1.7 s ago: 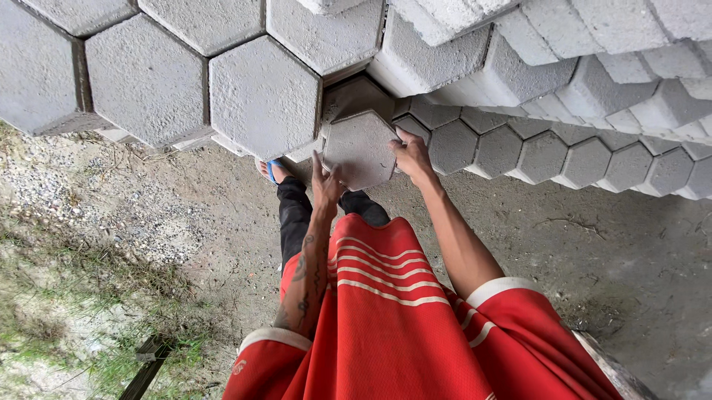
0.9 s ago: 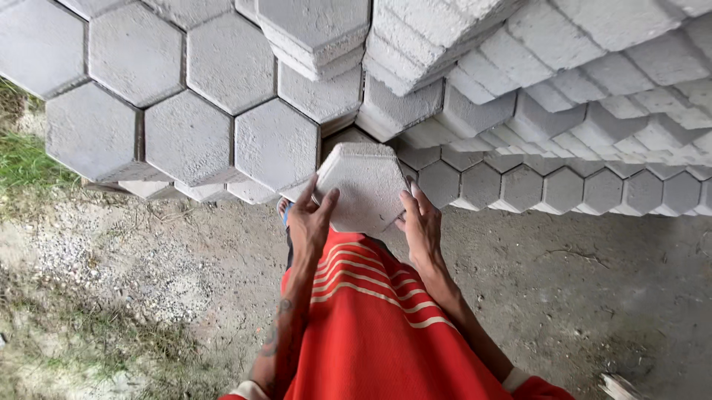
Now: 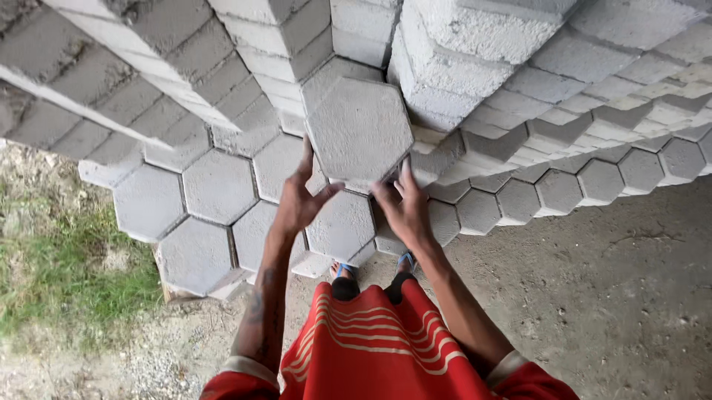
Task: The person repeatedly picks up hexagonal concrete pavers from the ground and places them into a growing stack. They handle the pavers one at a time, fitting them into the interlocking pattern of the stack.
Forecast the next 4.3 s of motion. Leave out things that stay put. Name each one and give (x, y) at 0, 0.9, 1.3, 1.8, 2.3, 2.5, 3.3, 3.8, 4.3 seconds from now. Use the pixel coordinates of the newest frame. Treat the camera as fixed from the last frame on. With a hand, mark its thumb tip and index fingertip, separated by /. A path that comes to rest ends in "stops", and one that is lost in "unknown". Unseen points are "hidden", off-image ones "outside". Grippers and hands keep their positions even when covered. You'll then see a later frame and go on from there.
gray hexagonal concrete paver: (359, 130) (347, 77) (342, 82) (340, 96) (331, 98) (331, 96) (323, 107) (345, 105) (340, 74)
left hand: (347, 183)/(307, 134) (330, 131)/(295, 83) (325, 124)/(290, 80) (317, 133)/(298, 107) (293, 119)/(298, 95) (293, 117)/(295, 94) (300, 144)/(284, 113) (333, 166)/(301, 126) (326, 131)/(291, 86)
right hand: (375, 188)/(409, 160) (350, 139)/(389, 123) (351, 136)/(365, 126) (368, 127)/(371, 120) (368, 147)/(376, 137) (376, 127)/(392, 114) (374, 144)/(388, 129) (379, 142)/(395, 133) (370, 118)/(384, 114)

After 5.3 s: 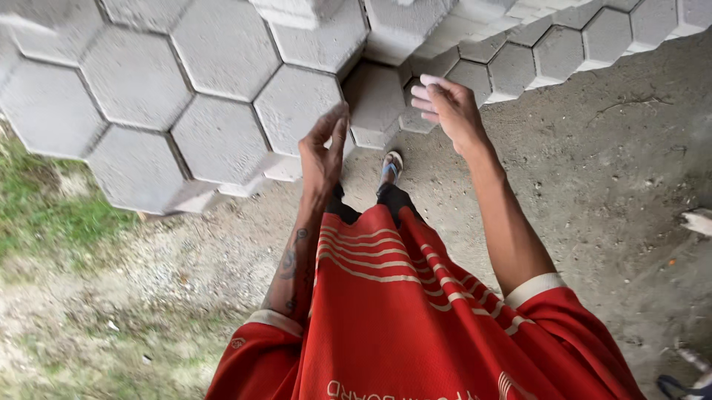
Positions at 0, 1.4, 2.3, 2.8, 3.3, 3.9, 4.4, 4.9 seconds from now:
gray hexagonal concrete paver: (373, 97) (383, 111) (379, 114) outside outside outside outside outside
left hand: (344, 122)/(344, 105) (367, 137)/(356, 136) (329, 129)/(302, 114) outside outside outside outside (336, 149)/(339, 137)
right hand: (429, 87)/(421, 76) (392, 84)/(396, 81) (435, 110)/(436, 64) outside (297, 16)/outside outside outside (421, 120)/(416, 114)

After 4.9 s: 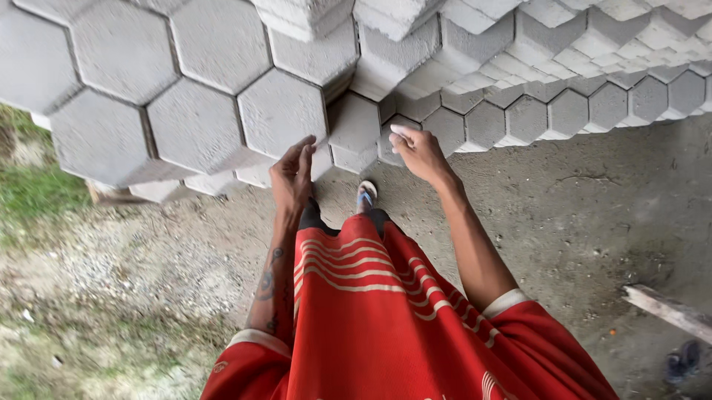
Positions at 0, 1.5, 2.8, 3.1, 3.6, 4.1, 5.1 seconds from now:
gray hexagonal concrete paver: (354, 122) (359, 144) outside outside outside outside outside
left hand: (308, 147)/(313, 136) (341, 151)/(333, 146) outside (275, 5)/outside outside outside outside
right hand: (394, 137)/(391, 132) (380, 130)/(383, 132) outside (307, 15)/outside outside outside outside

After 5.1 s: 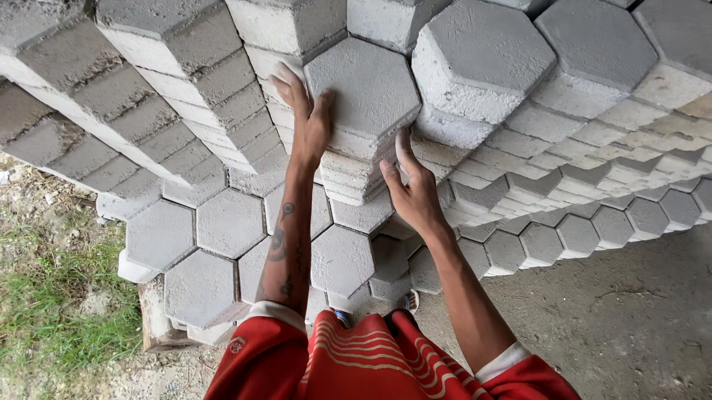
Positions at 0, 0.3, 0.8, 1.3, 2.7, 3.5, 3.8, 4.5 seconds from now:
gray hexagonal concrete paver: (362, 88) (367, 115) (370, 138) (378, 135) (364, 94) hidden hidden hidden
left hand: (327, 90)/(279, 63) (337, 150)/(303, 125) (340, 181)/(311, 151) (371, 193)/(328, 151) (338, 159)/(311, 124) (405, 316)/(408, 308) (403, 322)/(404, 321) (380, 318)/(380, 319)
right hand: (384, 164)/(401, 131) (397, 171)/(417, 143) (383, 204)/(437, 143) (393, 196)/(408, 182) (394, 171)/(409, 135) (466, 320)/(460, 313) (445, 312)/(446, 313) (404, 267)/(415, 263)

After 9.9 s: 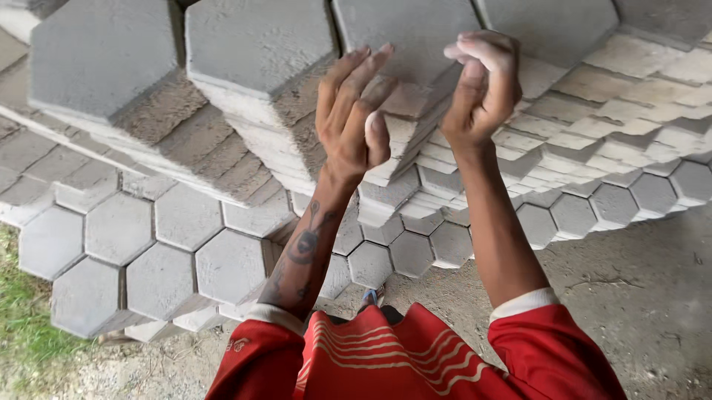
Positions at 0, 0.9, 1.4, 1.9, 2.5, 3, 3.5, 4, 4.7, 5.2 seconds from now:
left hand: (373, 118)/(396, 86) (429, 76)/(418, 77) (579, 51)/(592, 11) (568, 22)/(576, 7) (700, 58)/outside (708, 7)/outside outside outside outside outside
right hand: (480, 63)/(461, 44) (485, 93)/(460, 84) (688, 13)/outside (608, 13)/(591, 13) outside outside outside outside outside outside

